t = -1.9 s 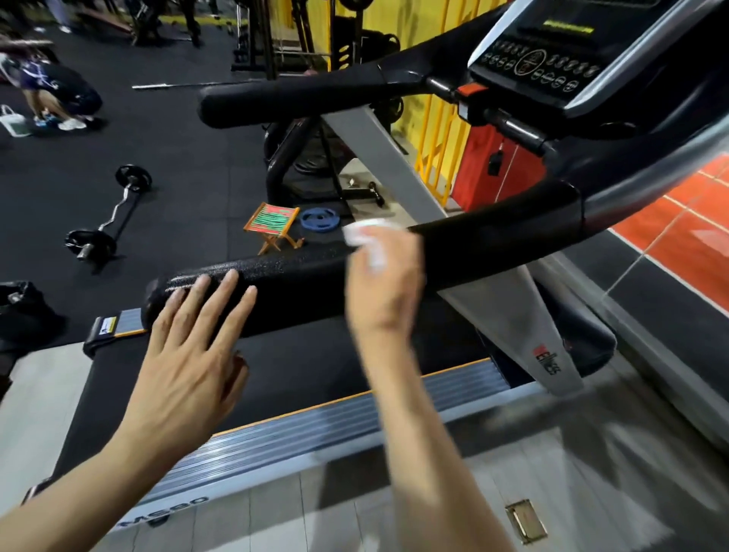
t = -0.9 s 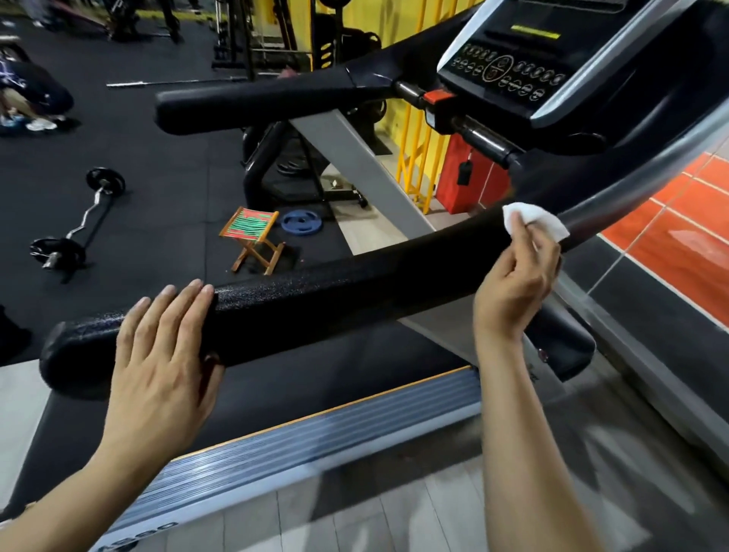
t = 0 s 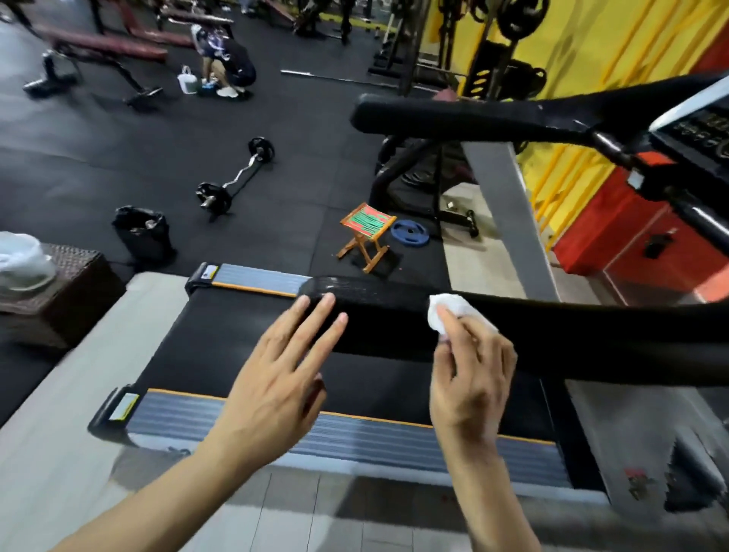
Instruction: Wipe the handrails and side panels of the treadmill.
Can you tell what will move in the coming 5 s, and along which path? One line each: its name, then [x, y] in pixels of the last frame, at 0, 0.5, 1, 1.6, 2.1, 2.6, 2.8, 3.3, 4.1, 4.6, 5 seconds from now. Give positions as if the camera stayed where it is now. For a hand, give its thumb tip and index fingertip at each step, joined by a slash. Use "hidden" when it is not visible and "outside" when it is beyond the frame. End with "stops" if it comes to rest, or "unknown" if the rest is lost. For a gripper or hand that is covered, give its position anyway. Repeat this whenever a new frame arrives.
white cleaning wipe: [453, 311] [274, 302] [365, 272] [460, 291] [598, 318] outside [689, 365] outside outside [688, 400] [684, 414]
left hand: [313, 375]/[336, 315] [244, 385]/[250, 337] [260, 362]/[272, 308] [409, 359]/[422, 304] [509, 355]/[526, 308] [655, 362]/[670, 321] [692, 362]/[697, 323] [728, 374]/outside outside [632, 397]/[697, 368] [568, 390]/[629, 368]
right hand: [455, 335]/[448, 308] [275, 316]/[282, 330] [383, 302]/[362, 273] [462, 321]/[456, 293] [594, 352]/[593, 321] outside [677, 379]/[663, 365] outside outside [687, 414]/[706, 401] [669, 427]/[692, 415]

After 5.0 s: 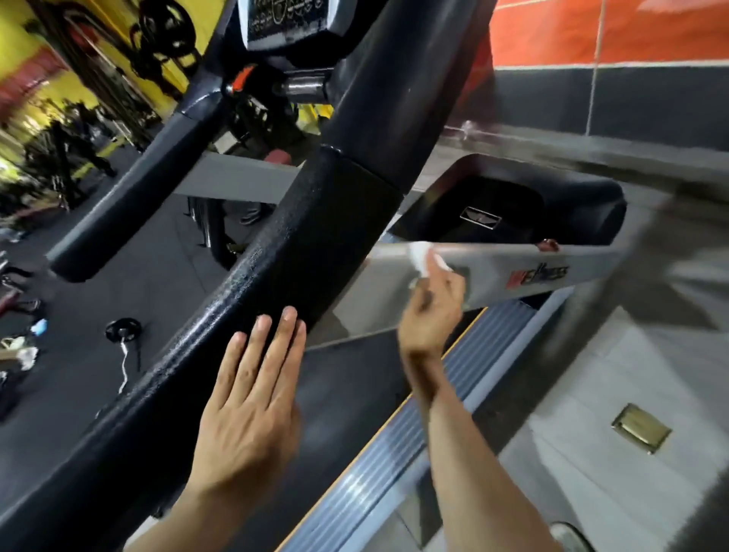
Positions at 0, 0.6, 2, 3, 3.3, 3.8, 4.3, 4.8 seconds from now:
white cleaning wipe: [424, 259] [402, 298] [424, 241] [424, 316] [385, 307] [409, 324] [431, 296] [426, 290]
left hand: [275, 388]/[287, 320] [255, 422]/[266, 358] [383, 345]/[383, 298] [373, 345]/[365, 322] [376, 350]/[362, 325] [383, 346]/[364, 323] [401, 342]/[392, 316] [405, 334]/[398, 314]
right hand: [426, 282]/[431, 253] [399, 319]/[412, 294] [442, 254]/[421, 235] [428, 328]/[424, 314] [382, 327]/[378, 316] [406, 338]/[407, 327] [432, 308]/[430, 294] [425, 302]/[423, 290]

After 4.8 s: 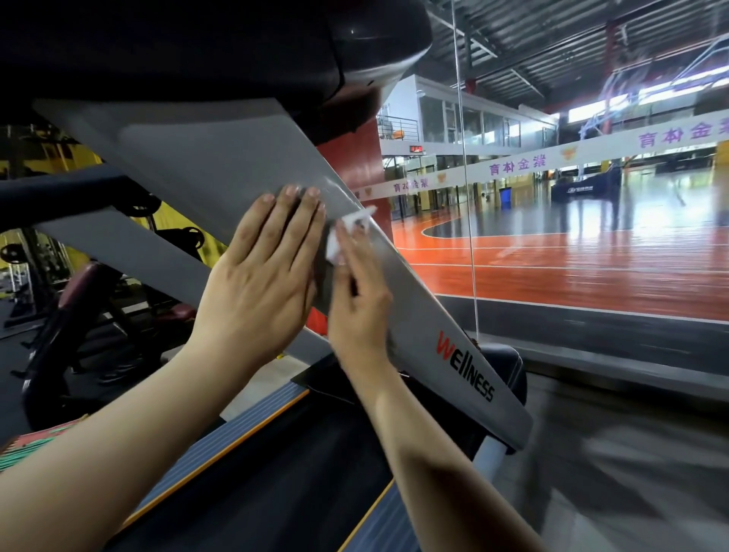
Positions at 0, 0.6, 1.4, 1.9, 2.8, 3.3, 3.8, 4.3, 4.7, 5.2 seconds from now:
white cleaning wipe: [347, 231] [378, 306] [422, 271] [461, 323] [471, 370] [470, 387] [459, 316] [455, 320] [470, 330] [481, 361]
left hand: [311, 253]/[311, 191] [316, 255]/[314, 192] [382, 305]/[393, 261] [400, 316]/[410, 276] [408, 321]/[426, 285] [415, 325]/[426, 286] [443, 342]/[449, 310] [441, 348]/[455, 316] stops
right hand: [344, 261]/[344, 225] [370, 332]/[371, 302] [419, 279]/[414, 261] [468, 325]/[457, 317] [458, 373]/[470, 362] [445, 393]/[470, 380] [466, 322]/[452, 311] [465, 330]/[455, 316] [477, 345]/[467, 327] [473, 376]/[475, 359]

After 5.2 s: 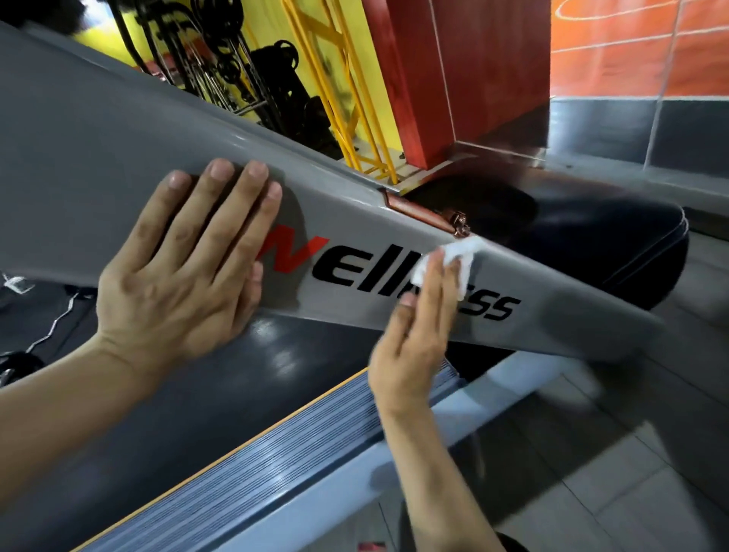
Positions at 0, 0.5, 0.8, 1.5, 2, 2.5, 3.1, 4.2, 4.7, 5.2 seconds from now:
white cleaning wipe: [449, 263] [436, 268] [349, 263] [463, 314] [536, 294] [520, 316] [415, 315] [506, 249] [472, 227] [479, 232]
left hand: [248, 250]/[259, 174] [210, 270]/[192, 170] [219, 288]/[195, 174] [279, 298]/[288, 202] [381, 292]/[408, 227] [381, 291]/[409, 226] [386, 291]/[411, 229] [431, 245]/[439, 213] [435, 273]/[460, 203] [447, 255]/[444, 213]
right hand: [415, 292]/[437, 257] [390, 293]/[430, 258] [324, 315]/[344, 262] [418, 329]/[461, 305] [518, 305]/[535, 289] [493, 327]/[521, 312] [378, 349]/[408, 311] [519, 256]/[498, 242] [477, 228]/[452, 231] [480, 232]/[463, 232]

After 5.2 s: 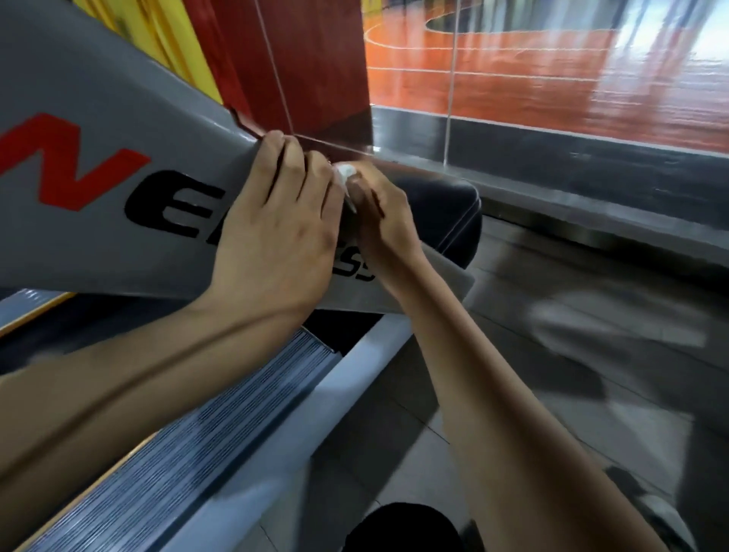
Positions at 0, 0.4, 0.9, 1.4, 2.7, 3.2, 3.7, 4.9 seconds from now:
white cleaning wipe: [345, 180] [418, 235] [422, 267] [408, 289] [435, 244] [471, 262] [443, 269] [432, 276]
left hand: [320, 191]/[310, 147] [359, 211]/[362, 177] [354, 214]/[360, 180] [349, 213]/[358, 183] [410, 255]/[412, 228] [423, 261]/[422, 241] [429, 264]/[427, 241] [367, 241]/[383, 198]
right hand: [347, 178]/[328, 182] [427, 241]/[417, 225] [412, 279]/[423, 264] [389, 294]/[405, 288] [445, 255]/[434, 239] [474, 269]/[469, 263] [435, 290]/[443, 270] [413, 281]/[432, 272]

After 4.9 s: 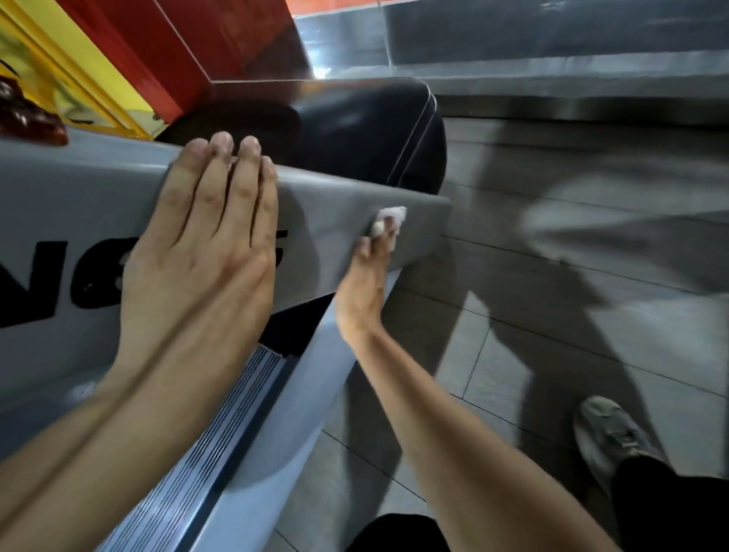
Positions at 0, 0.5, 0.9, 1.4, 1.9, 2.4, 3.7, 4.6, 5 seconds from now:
white cleaning wipe: [390, 223] [387, 236] [379, 240] [369, 224] [423, 196] [456, 198] [430, 221] [437, 180] [350, 171]
left hand: [233, 215]/[231, 127] [245, 223]/[247, 137] [250, 228]/[264, 137] [321, 209]/[327, 168] [376, 227]/[376, 188] [394, 210]/[381, 180] [387, 216]/[383, 178] [383, 219]/[379, 181] [333, 227]/[319, 148]
right hand: [364, 239]/[389, 216] [367, 249]/[387, 236] [358, 259]/[378, 240] [357, 250]/[366, 223] [414, 219]/[424, 194] [451, 208]/[452, 203] [420, 239]/[430, 219] [443, 191]/[433, 177] [370, 186]/[349, 171]

